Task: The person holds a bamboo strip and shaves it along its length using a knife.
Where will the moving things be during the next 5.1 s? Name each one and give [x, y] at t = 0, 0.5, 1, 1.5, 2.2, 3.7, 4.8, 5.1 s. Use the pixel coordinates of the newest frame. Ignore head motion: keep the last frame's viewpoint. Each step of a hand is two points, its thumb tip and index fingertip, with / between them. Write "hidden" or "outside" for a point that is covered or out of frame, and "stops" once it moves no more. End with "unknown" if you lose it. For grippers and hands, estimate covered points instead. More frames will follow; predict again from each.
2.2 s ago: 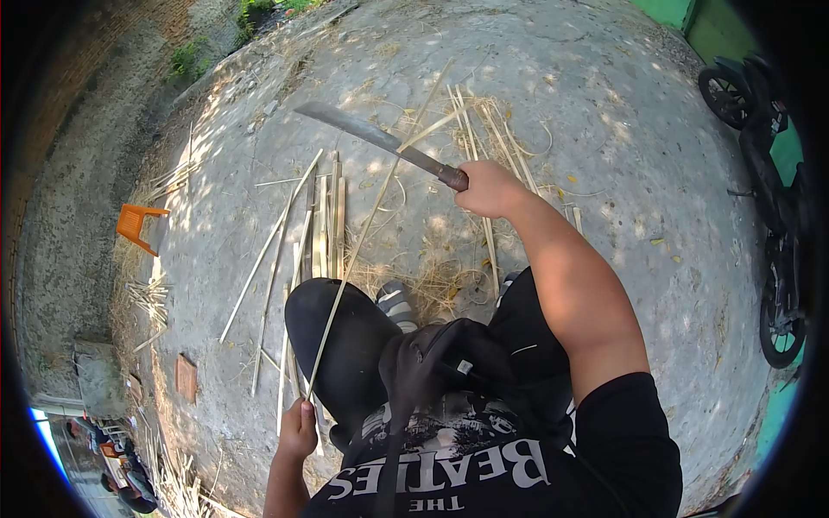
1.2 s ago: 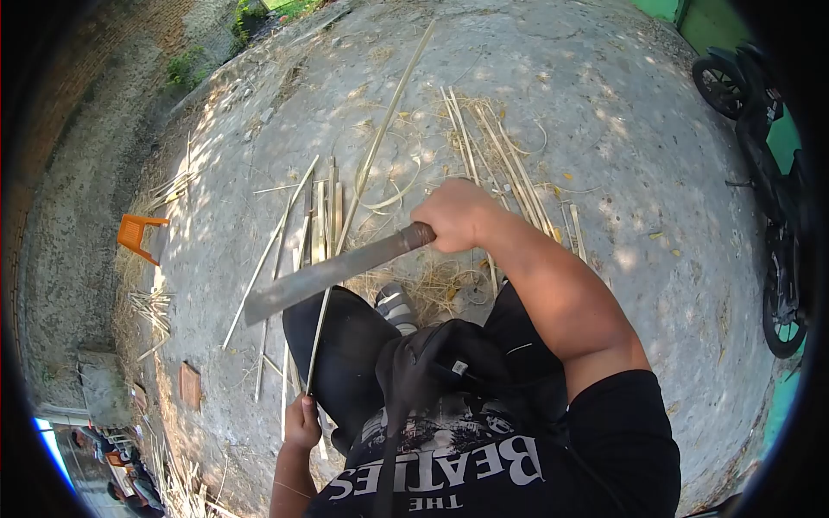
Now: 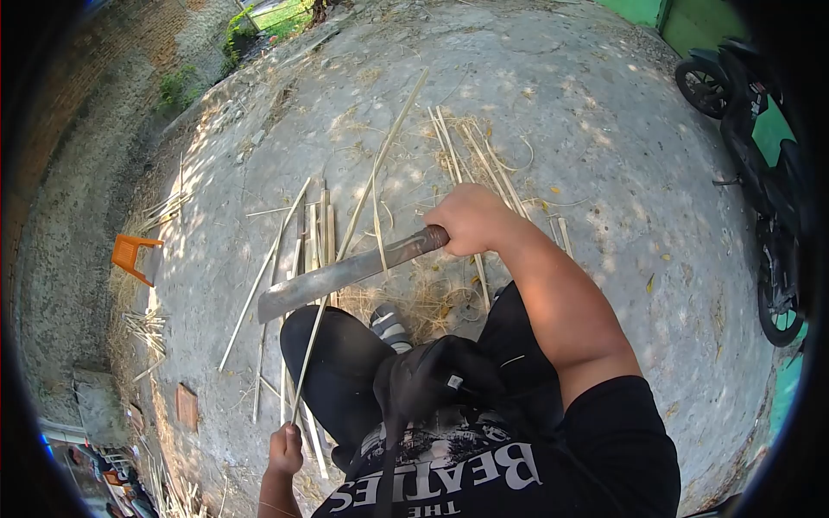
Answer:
machete with dark handle: [367, 264] [389, 180] [548, 137] [497, 94] [356, 160] [386, 147] [520, 94] [369, 152]
long bamboo strip: [348, 233] [349, 246] [322, 236] [102, 213] [166, 182] [405, 196] [259, 200] [292, 183]
left hand: [288, 425]/[297, 441] [281, 430]/[286, 446] [277, 426]/[286, 441] [160, 309]/[189, 308] [237, 214]/[288, 200] [195, 322]/[299, 229] [257, 341]/[257, 351] [288, 315]/[307, 333]
right hand: [454, 234]/[450, 229] [473, 210]/[472, 205] [521, 157]/[523, 161] [502, 155]/[513, 154] [402, 245]/[396, 232] [444, 219]/[453, 204] [505, 150]/[517, 153] [449, 207]/[455, 195]

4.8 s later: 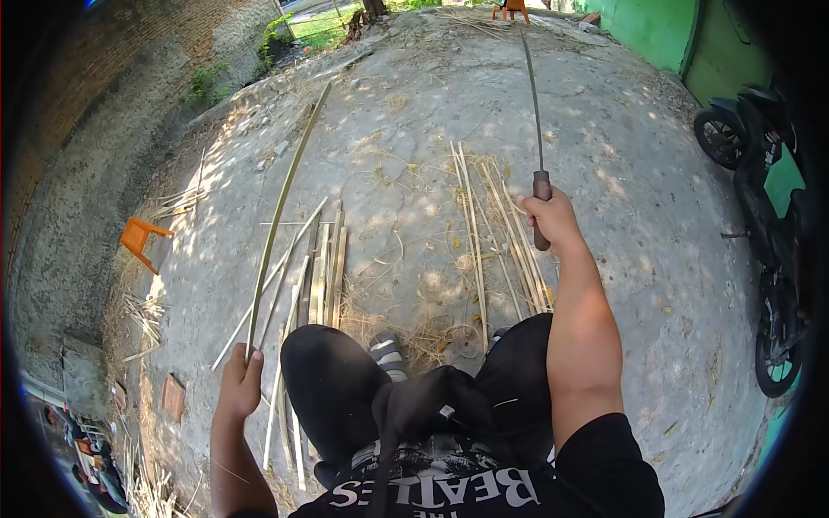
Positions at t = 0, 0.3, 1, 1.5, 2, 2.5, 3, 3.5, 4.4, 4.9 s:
machete with dark handle: [540, 145] [389, 188] [364, 271] [350, 287] [352, 284] [351, 274] [357, 251] [365, 244] [354, 268] [362, 247]
long bamboo strip: [277, 218] [311, 206] [374, 222] [378, 228] [379, 241] [379, 238] [375, 233] [380, 231] [381, 230] [375, 233]
left hand: [259, 352]/[257, 361] [293, 332]/[308, 352] [362, 319]/[351, 327] [365, 329]/[348, 330] [368, 334]/[349, 332] [370, 330]/[350, 327] [369, 331]/[349, 330] [360, 325]/[348, 336] [342, 325]/[336, 341] [335, 341]/[334, 357]
right hand: [519, 198]/[531, 203] [459, 251]/[466, 240] [428, 297]/[435, 281] [429, 295]/[429, 286] [426, 290]/[426, 283] [427, 284]/[424, 276] [427, 276]/[428, 267] [438, 269]/[438, 261] [431, 286]/[430, 278] [440, 275]/[438, 266]

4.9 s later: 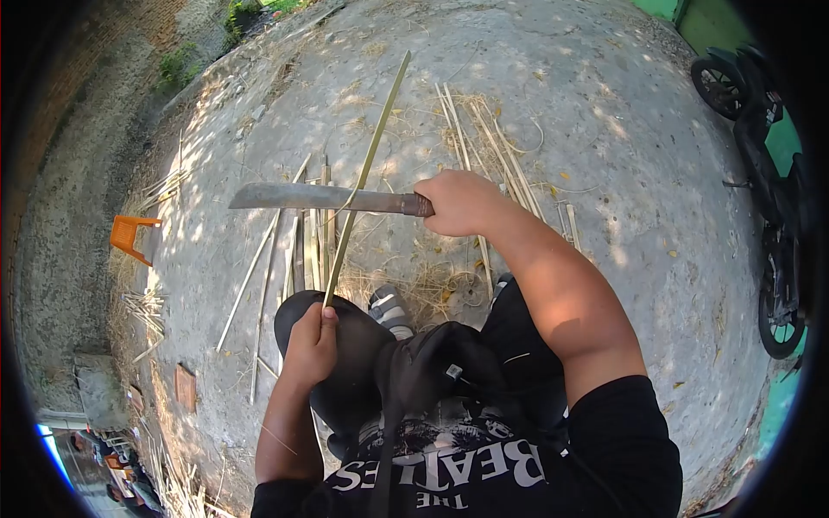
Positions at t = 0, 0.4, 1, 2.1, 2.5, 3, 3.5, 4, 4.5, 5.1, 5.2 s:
machete with dark handle: [347, 198] [337, 250] [342, 258] [368, 181] [334, 265] [345, 213] [435, 140] [483, 96] [446, 88] [453, 69] [442, 56]
long bamboo strip: [360, 181] [367, 189] [362, 187] [340, 232] [351, 219] [338, 230] [279, 228] [280, 154] [424, 164] [407, 210] [413, 209]
left hand: [329, 307]/[331, 324] [330, 311]/[330, 327] [318, 327]/[319, 344] [279, 366]/[285, 382] [290, 355]/[296, 371] [282, 366]/[291, 384] [253, 395]/[266, 414] [273, 314]/[280, 322] [376, 306]/[353, 294] [319, 435]/[309, 435] [318, 432]/[311, 439]
right hand: [437, 220]/[434, 211] [423, 233]/[419, 225] [431, 239]/[425, 233] [448, 210]/[445, 203] [421, 246]/[415, 238] [429, 233]/[426, 227] [471, 193]/[480, 188] [481, 153]/[494, 157] [419, 170]/[426, 166] [431, 155]/[431, 147] [442, 149]/[447, 135]

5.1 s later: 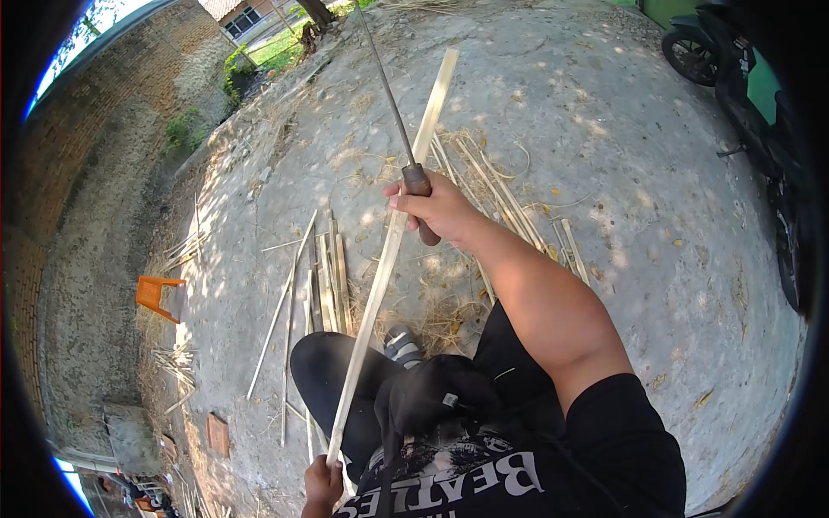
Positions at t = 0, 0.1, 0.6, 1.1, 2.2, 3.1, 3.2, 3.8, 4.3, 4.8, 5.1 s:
machete with dark handle: [400, 123] [392, 112] [333, 283] [329, 305] [328, 301] [329, 299] [333, 286] [413, 146] [358, 256] [365, 211] [353, 283]
long bamboo strip: [390, 253] [394, 251] [329, 206] [374, 203] [338, 199] [348, 196] [349, 194] [407, 177] [376, 180] [384, 184] [395, 193]
left hand: [339, 463]/[330, 464] [335, 459]/[330, 467] [333, 375]/[319, 391] [349, 364]/[331, 379] [342, 355]/[326, 369] [355, 340]/[331, 350] [356, 335]/[332, 346] [379, 325]/[357, 325] [363, 328]/[343, 330] stops
right hand: [393, 203]/[396, 196] [406, 195]/[411, 181] [408, 265]/[404, 255] [408, 283]/[403, 278] [411, 285]/[405, 276] [411, 285]/[404, 276] [420, 276]/[413, 268] [467, 214]/[471, 205] [439, 259]/[436, 252] [436, 245]/[436, 237] [429, 273]/[429, 264]

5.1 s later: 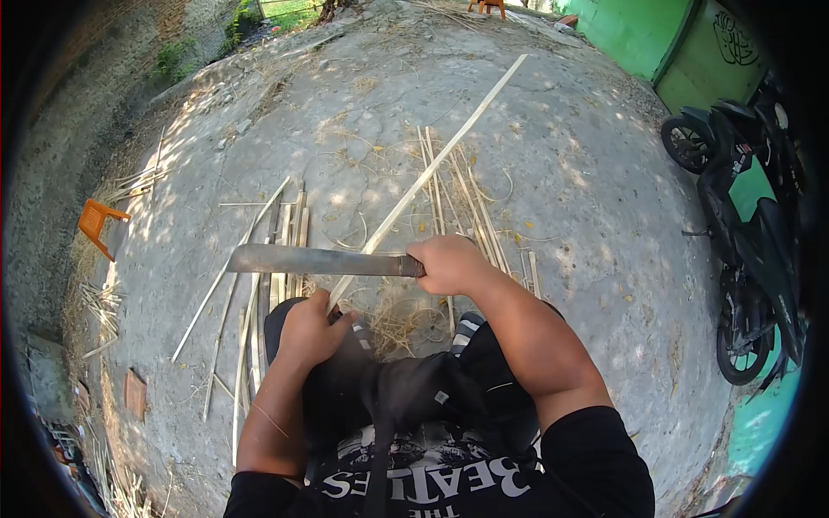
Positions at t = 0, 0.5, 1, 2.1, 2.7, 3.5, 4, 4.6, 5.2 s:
machete with dark handle: [345, 263] [340, 260] [337, 289] [336, 259] [338, 307] [342, 244] [354, 226] [366, 206] [413, 137]
long bamboo strip: [418, 184] [414, 168] [407, 175] [381, 180] [401, 195] [379, 170] [371, 169] [373, 177] [363, 175]
left hand: [353, 316]/[329, 314] [333, 315]/[317, 327] [307, 341]/[296, 358] [289, 358]/[281, 376] [300, 362]/[286, 371] [295, 349]/[286, 360] [292, 346]/[283, 362] [288, 358]/[279, 374] [275, 377]/[270, 391]
right hand: [428, 272]/[429, 262] [427, 269]/[426, 259] [425, 279]/[420, 270] [422, 273]/[422, 263] [427, 287]/[420, 278] [430, 262]/[425, 252] [436, 250]/[436, 239] [446, 241]/[442, 232] [453, 221]/[457, 215]

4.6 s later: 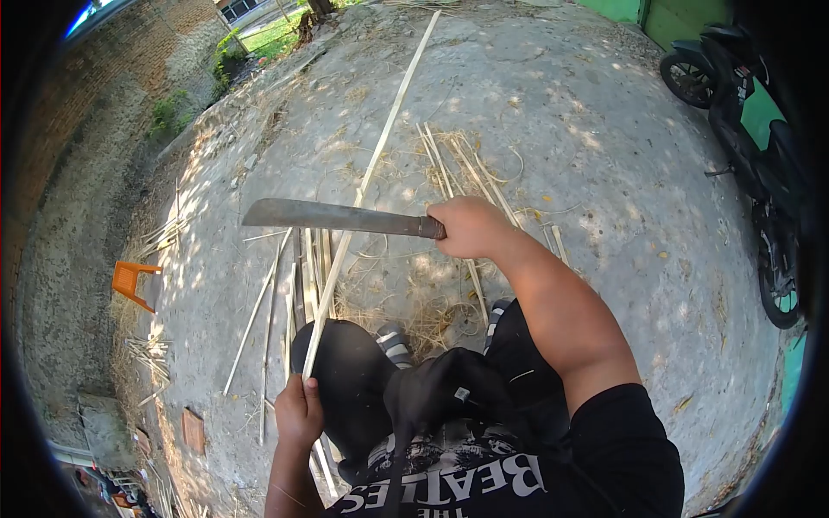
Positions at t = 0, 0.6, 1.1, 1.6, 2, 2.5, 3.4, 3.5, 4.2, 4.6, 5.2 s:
machete with dark handle: [360, 220] [389, 143] [404, 131] [352, 219] [347, 309] [346, 286] [354, 247] [353, 284] [370, 196] [364, 184] [363, 190]
long bamboo strip: [361, 190] [351, 191] [342, 193] [346, 187] [380, 192] [366, 184] [385, 200] [390, 197] [370, 219] [368, 206] [353, 215]
left hand: [312, 376]/[307, 391] [302, 395]/[301, 408] [295, 404]/[296, 416] [288, 401]/[288, 407] [303, 380]/[299, 390] [304, 375]/[299, 387] [312, 387]/[309, 399] [316, 384]/[314, 397] [299, 405]/[300, 418] [318, 403]/[307, 403] [106, 438]/[65, 358]
right hand: [446, 238]/[441, 230] [448, 216]/[452, 209] [453, 206]/[458, 197] [443, 241]/[443, 229] [432, 278]/[428, 269] [433, 269]/[430, 260] [444, 251]/[443, 243] [439, 263]/[437, 255] [456, 223]/[456, 214] [444, 229]/[447, 218] [441, 221]/[443, 210]

